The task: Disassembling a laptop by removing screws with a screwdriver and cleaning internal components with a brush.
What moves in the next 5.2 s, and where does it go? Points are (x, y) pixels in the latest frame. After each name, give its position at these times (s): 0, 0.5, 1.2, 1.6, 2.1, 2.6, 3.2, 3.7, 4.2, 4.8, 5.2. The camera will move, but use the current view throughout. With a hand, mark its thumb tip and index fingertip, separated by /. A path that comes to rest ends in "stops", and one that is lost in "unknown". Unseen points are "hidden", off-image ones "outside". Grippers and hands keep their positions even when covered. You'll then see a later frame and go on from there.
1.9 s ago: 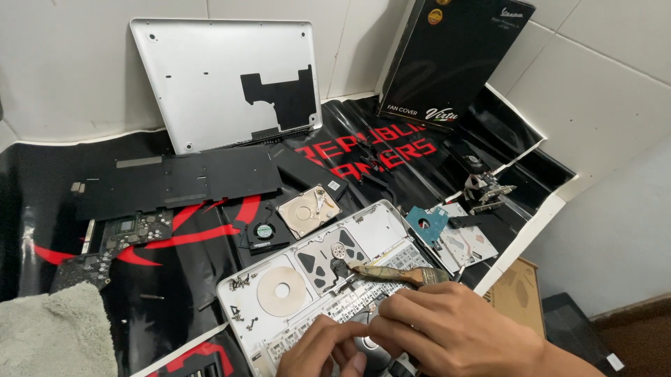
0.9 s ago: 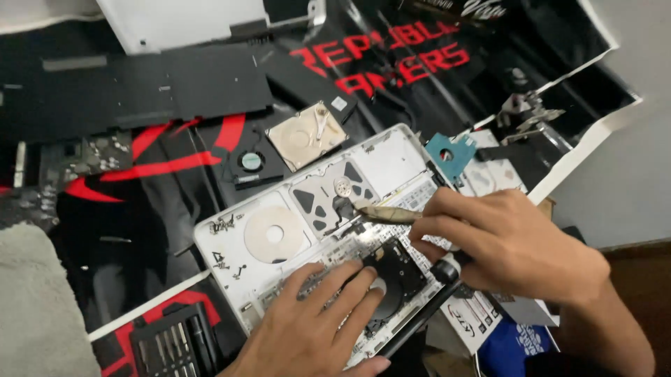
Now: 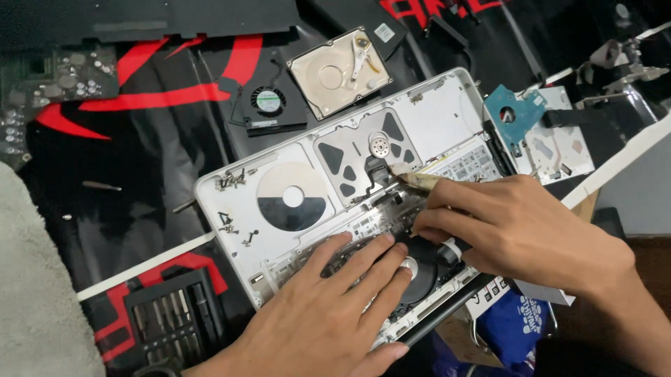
black and silver precision screwdriver: (449, 251) (443, 250) (442, 248) (428, 235) (418, 222) (419, 212) (417, 212) (419, 215) (421, 212) (520, 206) (553, 225)
left hand: (406, 350)/(406, 269) (398, 339)/(407, 268) (397, 340)/(404, 271) (408, 333)/(404, 266) (407, 325)/(403, 269) (404, 323)/(400, 269) (405, 328)/(400, 267) (402, 321)/(401, 268) (407, 335)/(401, 268) (404, 327)/(404, 269) (407, 333)/(410, 268)
right hand: (464, 222)/(429, 223) (458, 217)/(422, 218) (457, 218)/(412, 229) (441, 217)/(448, 230) (429, 218)/(430, 219) (413, 234)/(431, 212) (416, 242)/(431, 214) (417, 244)/(428, 216) (420, 243)/(437, 214) (511, 231)/(468, 198) (521, 279)/(520, 205)

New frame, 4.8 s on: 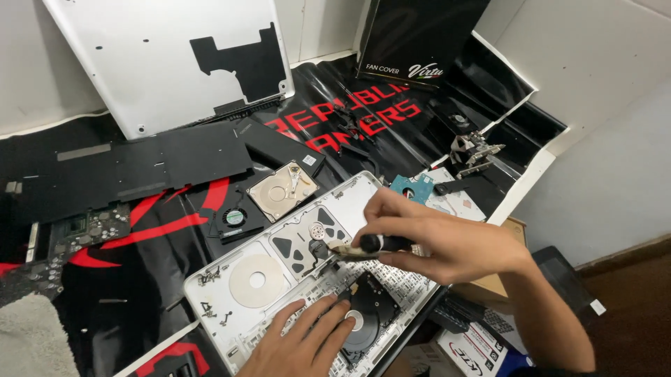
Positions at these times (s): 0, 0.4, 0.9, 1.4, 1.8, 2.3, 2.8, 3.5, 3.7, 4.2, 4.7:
black and silver precision screwdriver: (382, 244) (385, 247) (391, 239) (389, 242) (389, 246) (393, 242) (398, 235) (397, 235) (397, 235) (395, 246) (380, 253)
left hand: (361, 370)/(354, 321) (362, 373)/(356, 317) (369, 292)/(349, 275) (366, 285)/(354, 271) (365, 287)/(359, 278) (367, 288)/(362, 272) (372, 296)/(370, 270) (372, 298)/(370, 272) (371, 297)/(369, 271) (368, 294)/(364, 274) (365, 288)/(358, 274)
right hand: (380, 260)/(354, 246) (377, 281)/(366, 240) (379, 260)/(372, 226) (386, 258)/(382, 223) (386, 266)/(382, 221) (388, 259)/(409, 199) (398, 255)/(412, 196) (399, 255)/(408, 193) (399, 257)/(408, 194) (381, 259)/(414, 206) (372, 272)/(395, 219)

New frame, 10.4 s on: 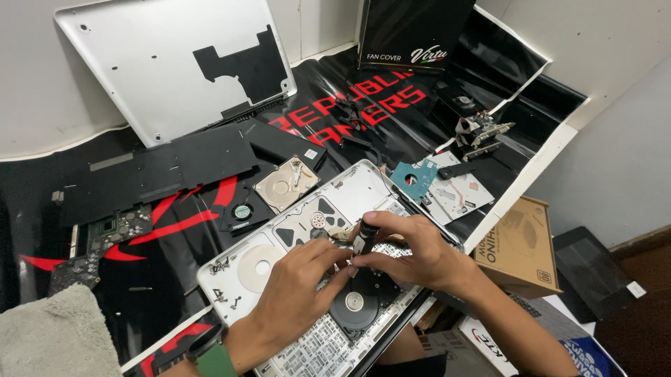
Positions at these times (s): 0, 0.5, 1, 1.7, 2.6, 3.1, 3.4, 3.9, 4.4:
black and silver precision screwdriver: (363, 241) (363, 241) (363, 241) (361, 242) (358, 241) (361, 248) (367, 255) (372, 261) (372, 259)
right hand: (357, 262)/(370, 218) (357, 262)/(370, 218) (356, 263)/(369, 217) (356, 262)/(369, 219) (344, 259)/(355, 214) (351, 261)/(361, 225) (357, 269)/(372, 238) (369, 271)/(372, 251) (368, 273)/(356, 250)

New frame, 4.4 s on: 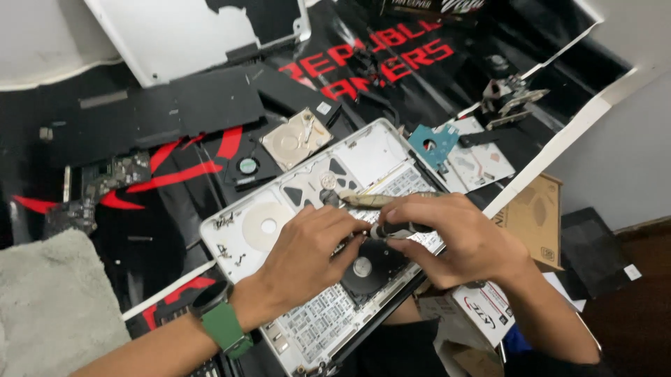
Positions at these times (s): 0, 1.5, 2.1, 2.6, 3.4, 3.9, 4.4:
black and silver precision screwdriver: (396, 226) (373, 208) (381, 207) (382, 205) (387, 200) (392, 195) (392, 195)
right hand: (388, 241)/(381, 216) outside outside outside (487, 345)/(461, 346) unknown

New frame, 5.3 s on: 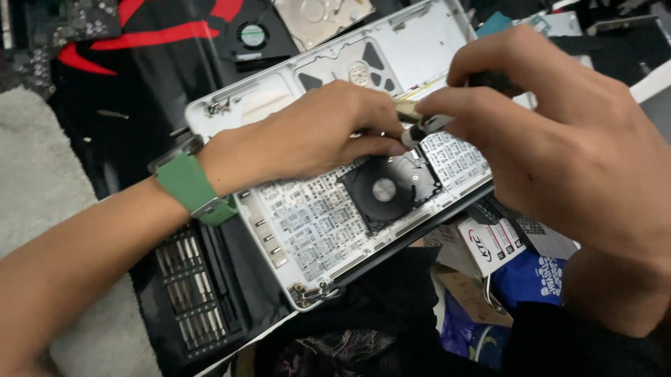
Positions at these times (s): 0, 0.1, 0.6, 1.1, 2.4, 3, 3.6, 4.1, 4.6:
black and silver precision screwdriver: (440, 118) (442, 123) (436, 124) (421, 137) hidden hidden hidden (495, 134) (491, 109)
left hand: (404, 153)/(410, 149) (402, 155)/(408, 152) (424, 152)/(415, 134) (437, 161)/(446, 133) (424, 147)/(437, 135) (405, 202)/(405, 136) (398, 201)/(380, 147) (400, 196)/(386, 143) (403, 214)/(385, 128)
right hand: (459, 127)/(427, 98) (453, 147)/(430, 100) (408, 146)/(438, 93) (469, 134)/(419, 120) (399, 144)/(449, 119) (480, 136)/(413, 122) (435, 135)/(441, 137) (488, 157)/(491, 137) (476, 114)/(500, 100)

